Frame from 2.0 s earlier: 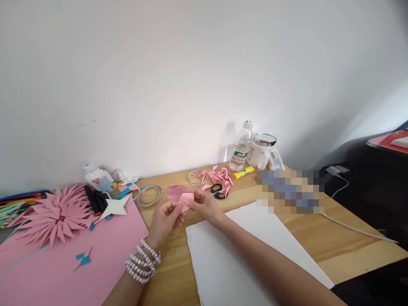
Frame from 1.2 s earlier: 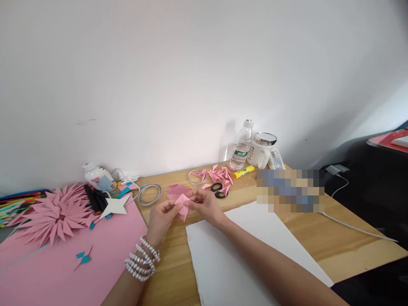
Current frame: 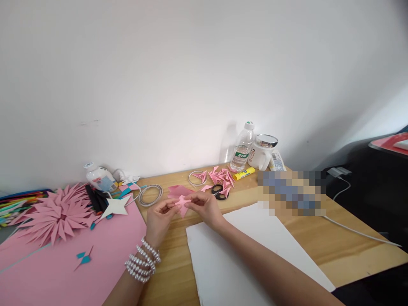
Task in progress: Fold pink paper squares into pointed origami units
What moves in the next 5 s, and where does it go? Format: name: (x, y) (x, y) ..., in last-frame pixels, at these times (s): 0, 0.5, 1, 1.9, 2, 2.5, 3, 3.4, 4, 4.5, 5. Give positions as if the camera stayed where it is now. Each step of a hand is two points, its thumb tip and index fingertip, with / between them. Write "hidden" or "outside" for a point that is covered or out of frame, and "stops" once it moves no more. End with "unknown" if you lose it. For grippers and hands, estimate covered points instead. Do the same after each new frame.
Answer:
pink paper folded into a pointed unit: (182, 205) (183, 207) (182, 208) (183, 211) (182, 210) (207, 231) (204, 230) (200, 227) (197, 219) (192, 216) (193, 216)
large white sheet: (253, 261) (253, 261) (253, 261) (253, 261) (256, 264) (280, 277) (261, 281) (261, 281) (240, 260) (233, 256) (233, 256)
left hand: (181, 205)/(179, 201) (181, 205)/(181, 204) (181, 205)/(182, 207) (182, 205)/(182, 210) (181, 205)/(181, 210) (204, 226)/(207, 230) (203, 226)/(204, 227) (198, 223)/(200, 225) (196, 217)/(195, 221) (193, 211)/(192, 212) (194, 210)/(194, 210)
right hand: (185, 205)/(185, 200) (185, 204)/(182, 204) (185, 204)/(184, 206) (187, 199)/(186, 202) (198, 188)/(198, 195) (202, 169)/(198, 170) (301, 209)/(299, 199) (284, 197)/(290, 182) (232, 235)/(226, 221) (196, 210)/(193, 206) (195, 212)/(192, 206)

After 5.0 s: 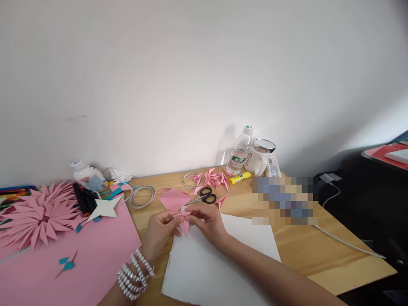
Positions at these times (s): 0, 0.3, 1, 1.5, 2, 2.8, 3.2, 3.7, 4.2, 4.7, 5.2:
pink paper folded into a pointed unit: (184, 223) (184, 222) (182, 222) (184, 223) (184, 223) (187, 225) (186, 210) (187, 214) (183, 215) (182, 219) (180, 219)
left hand: (186, 217)/(186, 216) (185, 214)/(187, 216) (187, 217)/(188, 221) (186, 219)/(188, 221) (187, 221)/(189, 225) (188, 221)/(188, 224) (183, 215)/(179, 210) (190, 221)/(189, 220) (187, 217)/(189, 220) (187, 219)/(187, 219) (183, 218)/(185, 216)
right hand: (187, 219)/(184, 213) (189, 218)/(185, 212) (189, 221)/(186, 220) (189, 219)/(189, 220) (190, 220)/(188, 221) (190, 220)/(189, 225) (192, 219)/(188, 218) (190, 218)/(193, 217) (189, 220)/(188, 218) (189, 219)/(191, 222) (188, 221)/(186, 219)

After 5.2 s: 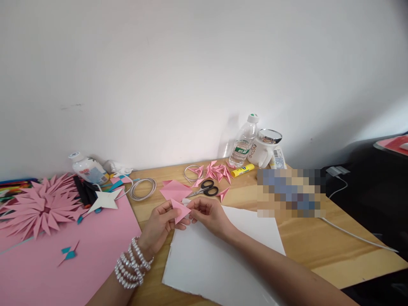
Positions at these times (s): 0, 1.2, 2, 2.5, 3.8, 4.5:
pink paper folded into a pointed unit: (180, 211) (183, 218) (185, 215) (186, 218) (181, 211) (183, 207)
left hand: (183, 210)/(185, 208) (188, 215)/(184, 216) (188, 213)/(188, 209) (190, 215)/(186, 211) (185, 208)/(182, 207) (190, 211)/(187, 204)
right hand: (188, 213)/(186, 211) (188, 212)/(189, 219) (189, 212)/(189, 217) (186, 214)/(192, 225) (186, 210)/(190, 220) (187, 210)/(188, 213)

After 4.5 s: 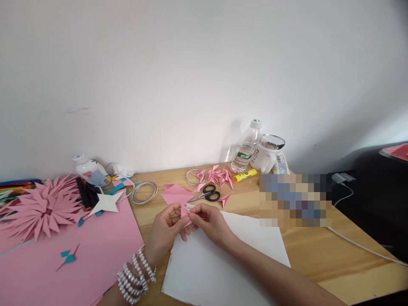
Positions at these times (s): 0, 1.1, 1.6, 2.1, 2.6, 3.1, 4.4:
pink paper folded into a pointed unit: (185, 212) (189, 220) (189, 219) (190, 220) (189, 221) (190, 220) (188, 225)
left hand: (192, 216)/(189, 209) (191, 217)/(189, 222) (189, 219)/(192, 221) (189, 217)/(191, 222) (192, 224)/(191, 224) (192, 225)/(192, 229) (189, 222)/(189, 228)
right hand: (189, 215)/(190, 218) (191, 217)/(190, 216) (192, 216)/(187, 210) (190, 219)/(185, 213) (190, 219)/(191, 215) (191, 217)/(195, 216) (188, 223)/(191, 219)

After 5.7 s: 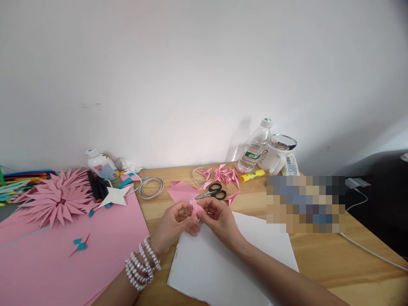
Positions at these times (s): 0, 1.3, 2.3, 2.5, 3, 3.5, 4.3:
right hand: (197, 213)/(198, 207) (197, 213)/(195, 205) (196, 215)/(194, 213) (197, 213)/(196, 212) (197, 213)/(197, 216) (197, 215)/(195, 210) (199, 213)/(198, 210)

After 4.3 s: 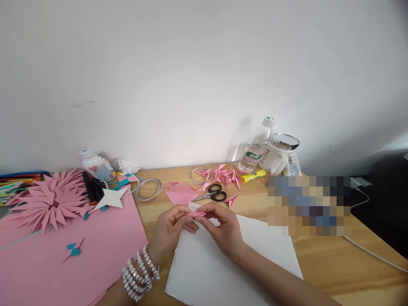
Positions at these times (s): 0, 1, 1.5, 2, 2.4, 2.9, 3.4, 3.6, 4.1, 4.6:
pink paper folded into a pointed unit: (196, 214) (196, 218) (194, 212) (192, 211) (193, 214) (221, 188) (229, 197) stops
large white sheet: (233, 260) (233, 260) (233, 260) (233, 260) (233, 260) (233, 260) (232, 266) (231, 273) (239, 279) (239, 279)
left hand: (194, 216)/(194, 216) (196, 220)/(194, 225) (191, 212)/(188, 216) (186, 213)/(189, 212) (189, 214)/(190, 220) (179, 208)/(180, 196) (179, 209)/(182, 200) (178, 208)/(182, 201) (178, 210)/(182, 206) (175, 210)/(180, 208)
right hand: (198, 217)/(197, 214) (195, 219)/(197, 224) (200, 211)/(204, 219) (197, 214)/(194, 213) (197, 215)/(195, 218) (221, 191)/(213, 197) (197, 225)/(191, 221) (192, 240)/(186, 231) (190, 244)/(184, 232) (183, 226)/(187, 225)

